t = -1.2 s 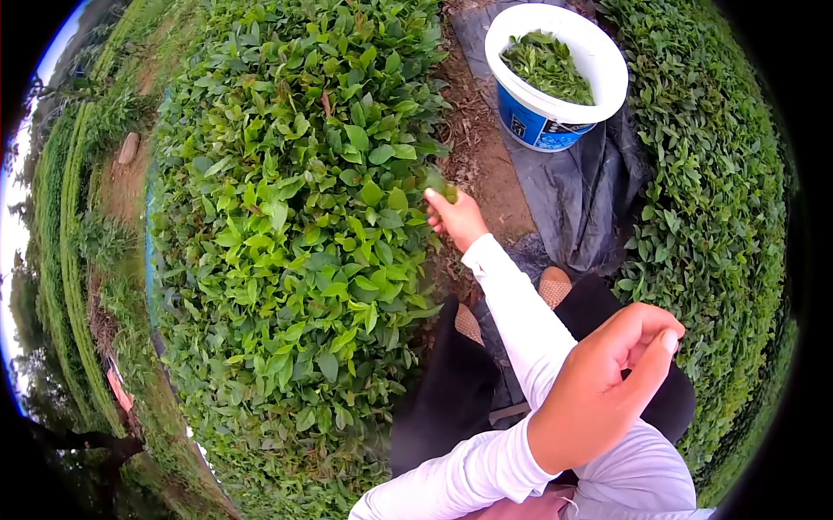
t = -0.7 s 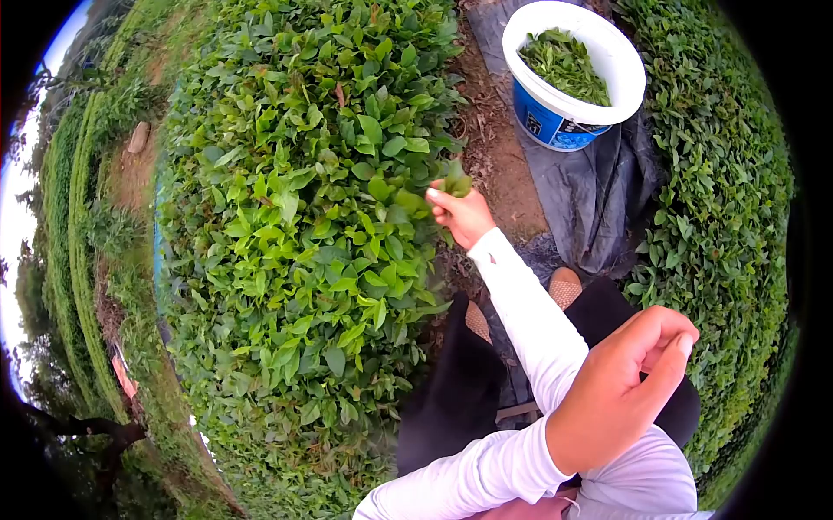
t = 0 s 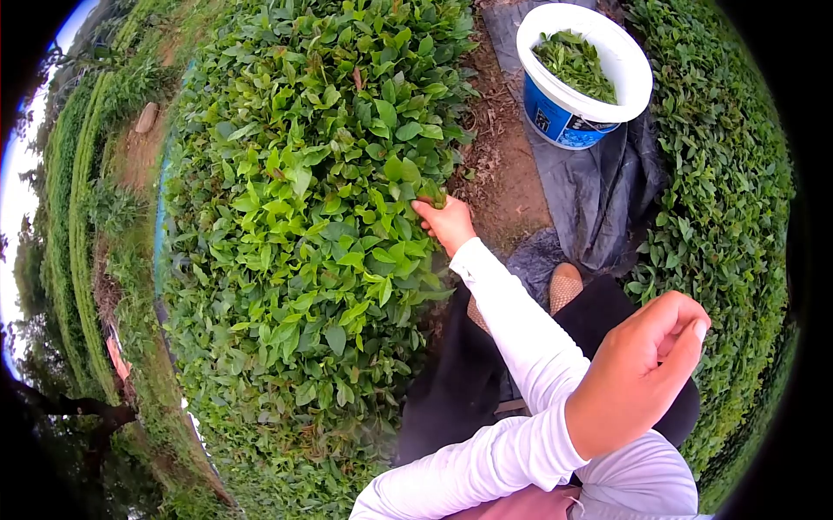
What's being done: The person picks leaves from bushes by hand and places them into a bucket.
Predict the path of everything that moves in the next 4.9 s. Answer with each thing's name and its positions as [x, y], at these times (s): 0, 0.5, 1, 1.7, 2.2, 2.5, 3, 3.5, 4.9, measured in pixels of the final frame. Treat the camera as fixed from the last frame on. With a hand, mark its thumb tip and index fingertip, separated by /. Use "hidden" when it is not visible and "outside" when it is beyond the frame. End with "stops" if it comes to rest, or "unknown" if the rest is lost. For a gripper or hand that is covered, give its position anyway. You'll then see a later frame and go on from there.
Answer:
small bunch of green tea leaves: [433, 196] [445, 193] [467, 216] [419, 193] [431, 185] [452, 195] [511, 198] [462, 184] hidden
left hand: [698, 336]/[702, 327] [699, 333]/[700, 324] [696, 340]/[696, 334] [691, 334]/[690, 330] [691, 333]/[688, 331] [692, 335]/[690, 332] [670, 350]/[674, 336] [639, 333]/[646, 324] [619, 347]/[616, 316]
right hand: [416, 203]/[419, 202] [430, 204]/[439, 194] [440, 228]/[440, 219] [406, 202]/[410, 193] [421, 192]/[422, 176] [429, 201]/[428, 195] [490, 198]/[495, 204] [468, 190]/[469, 183] [477, 194]/[476, 195]

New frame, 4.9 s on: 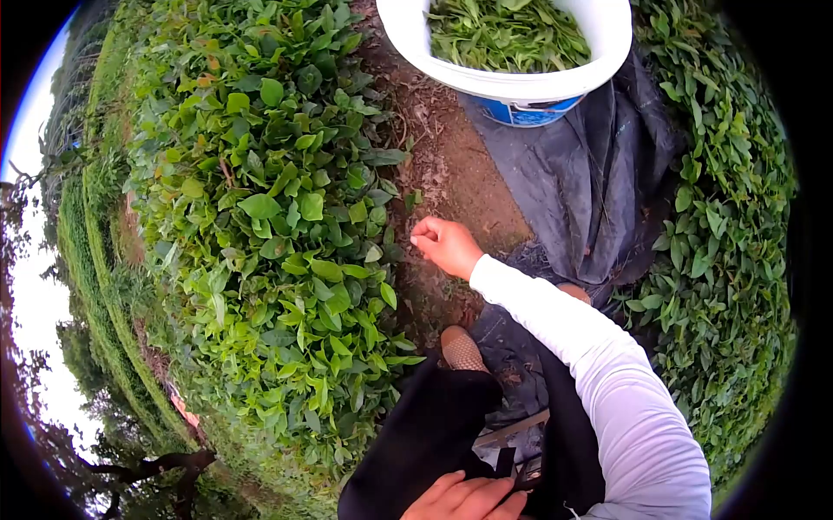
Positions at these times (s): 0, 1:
left hand: outside/[518, 498] [461, 494]/[457, 468]
right hand: [413, 241]/[416, 239] [381, 197]/[389, 202]

